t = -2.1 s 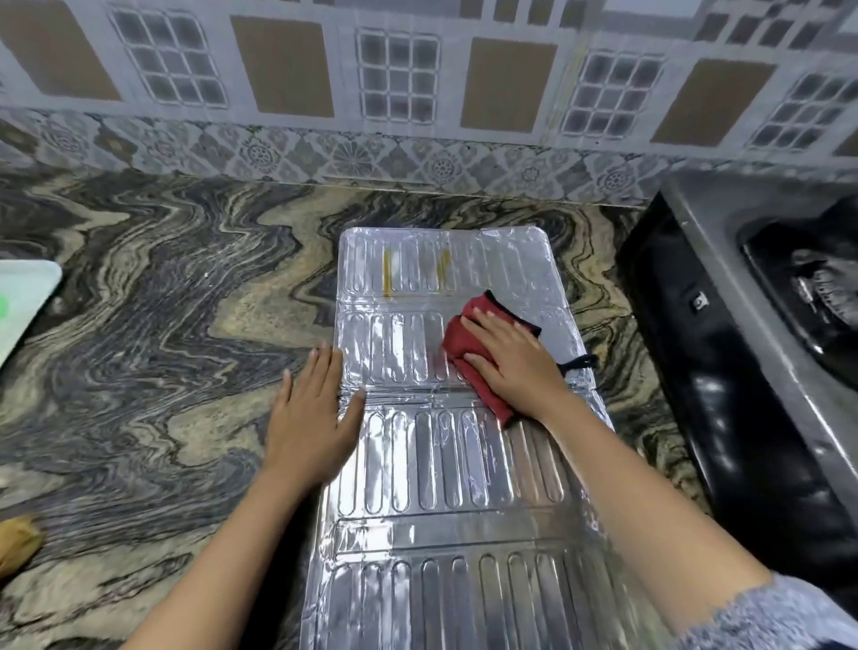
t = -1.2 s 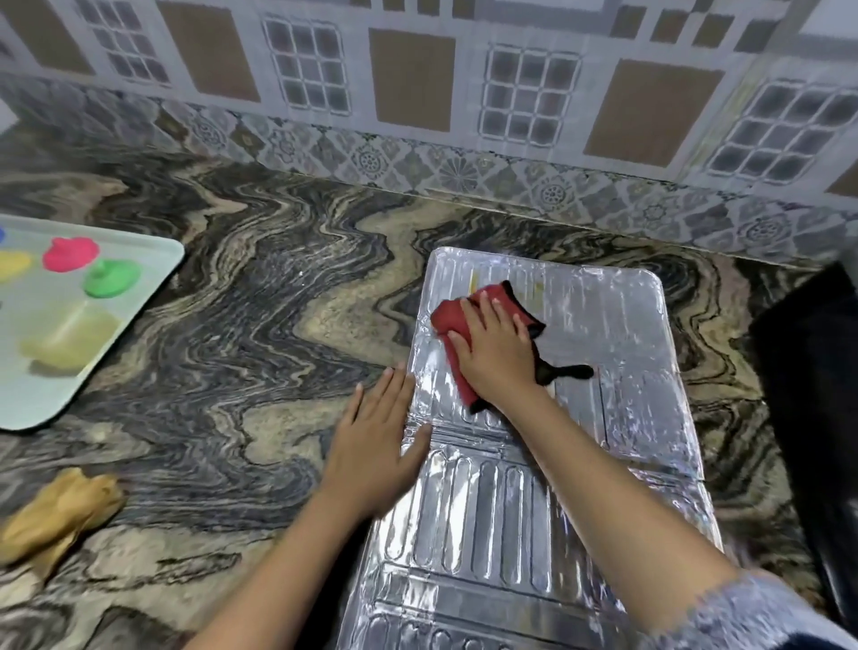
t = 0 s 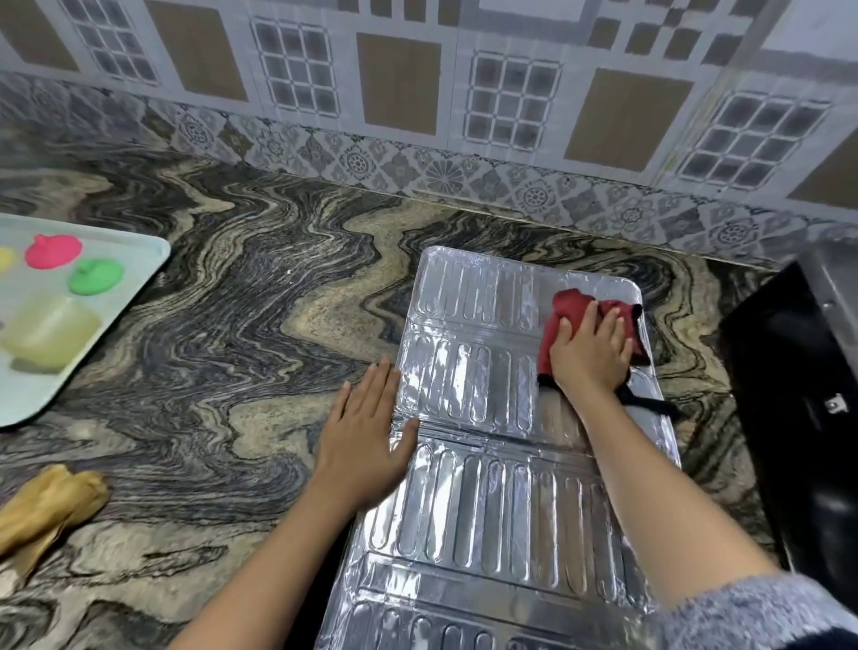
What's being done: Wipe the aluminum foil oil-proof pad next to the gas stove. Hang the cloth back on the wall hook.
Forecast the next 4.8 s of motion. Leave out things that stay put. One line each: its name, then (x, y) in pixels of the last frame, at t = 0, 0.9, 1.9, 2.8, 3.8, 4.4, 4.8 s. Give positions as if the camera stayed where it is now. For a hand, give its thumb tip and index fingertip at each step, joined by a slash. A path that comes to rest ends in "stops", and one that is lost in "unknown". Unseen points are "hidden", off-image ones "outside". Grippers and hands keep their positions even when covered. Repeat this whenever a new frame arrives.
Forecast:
red cloth with black trim: (587, 338) (498, 415) outside outside outside outside outside
left hand: (415, 417)/(392, 360) (417, 417)/(397, 363) (658, 544)/(740, 536) outside outside outside outside
right hand: (567, 319)/(598, 302) (470, 368)/(467, 355) (850, 535)/outside outside outside outside outside

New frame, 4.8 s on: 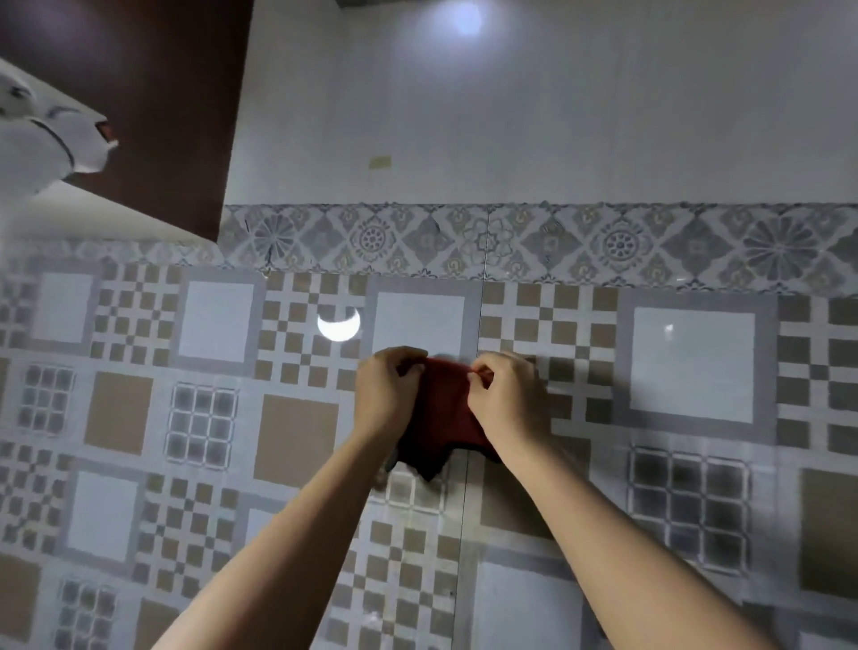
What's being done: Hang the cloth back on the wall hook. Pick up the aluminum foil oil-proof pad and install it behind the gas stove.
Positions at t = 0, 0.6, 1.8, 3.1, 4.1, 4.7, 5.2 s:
red cloth with black trim: (441, 413) (448, 444) (434, 456) hidden hidden hidden (441, 461)
left hand: (414, 364)/(425, 348) (431, 410)/(432, 392) (391, 429)/(373, 401) unknown
right hand: (475, 371)/(471, 378) (470, 409)/(465, 402) (461, 423)/(466, 389) unknown

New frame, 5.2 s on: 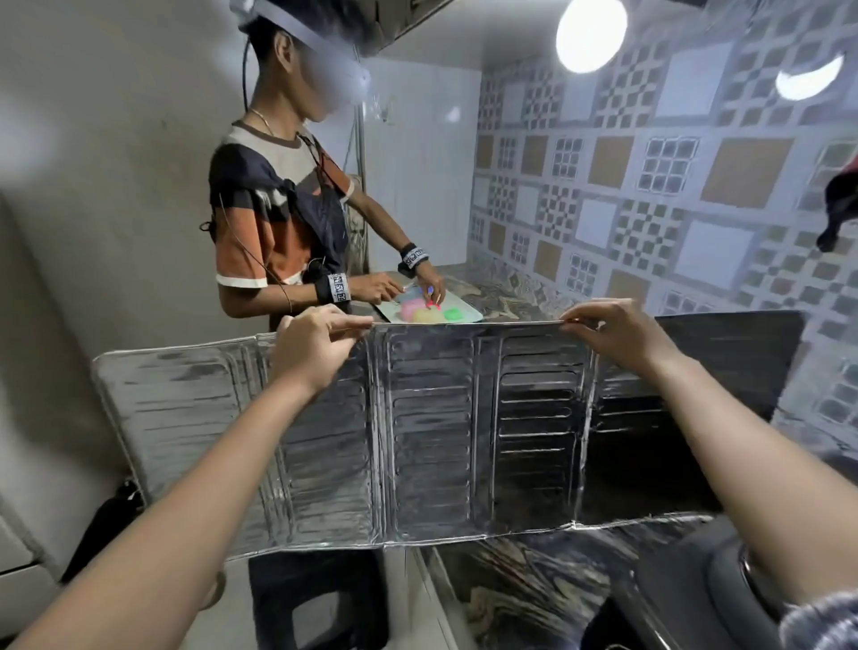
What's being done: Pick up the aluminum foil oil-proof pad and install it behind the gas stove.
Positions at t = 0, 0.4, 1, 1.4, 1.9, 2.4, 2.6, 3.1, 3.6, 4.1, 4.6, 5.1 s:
folding aluminum foil pad: (442, 432) (448, 420) (516, 322) (620, 322) (748, 359) outside outside outside outside outside outside outside
left hand: (365, 330)/(370, 317) (380, 306)/(383, 301) (453, 252)/(465, 242) (557, 253)/(572, 244) (691, 266)/(705, 261) (857, 291)/outside outside outside outside outside outside outside
right hand: (562, 330)/(558, 322) (568, 328)/(573, 327) (638, 279)/(639, 269) (770, 287)/(771, 279) outside outside outside outside outside outside outside outside

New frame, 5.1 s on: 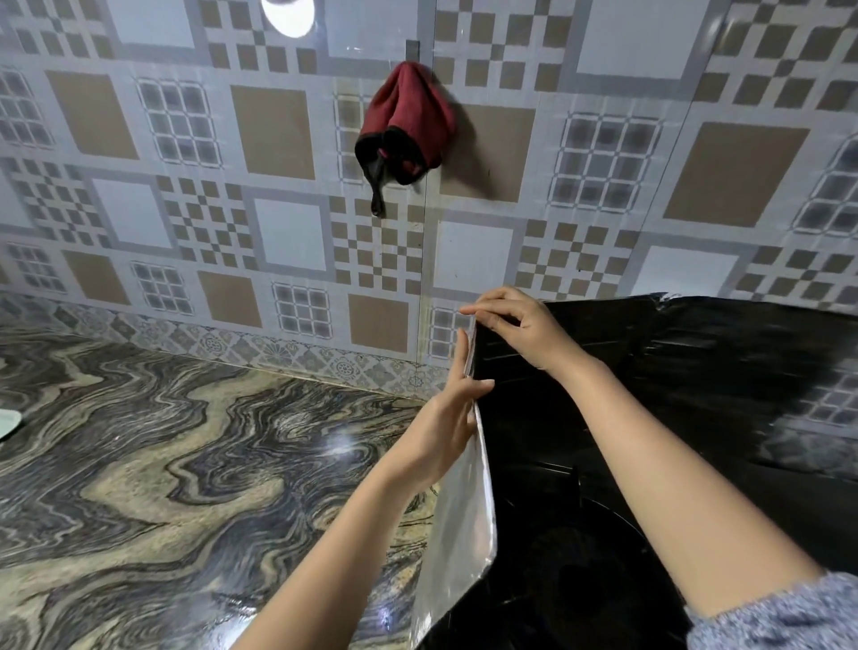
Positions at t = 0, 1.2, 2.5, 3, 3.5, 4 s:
folding aluminum foil pad: (534, 395) (579, 364) (559, 377) (579, 374) stops
left hand: (502, 393)/(475, 327) (541, 300)/(521, 261) (657, 307)/(679, 301) (675, 317)/(707, 316) (703, 315)/(726, 313) (701, 317)/(703, 309)
right hand: (474, 316)/(458, 309) (563, 287)/(545, 272) (730, 312)/(710, 310) (749, 330)/(722, 322) (771, 324)/(747, 320) (780, 318)/(761, 309)

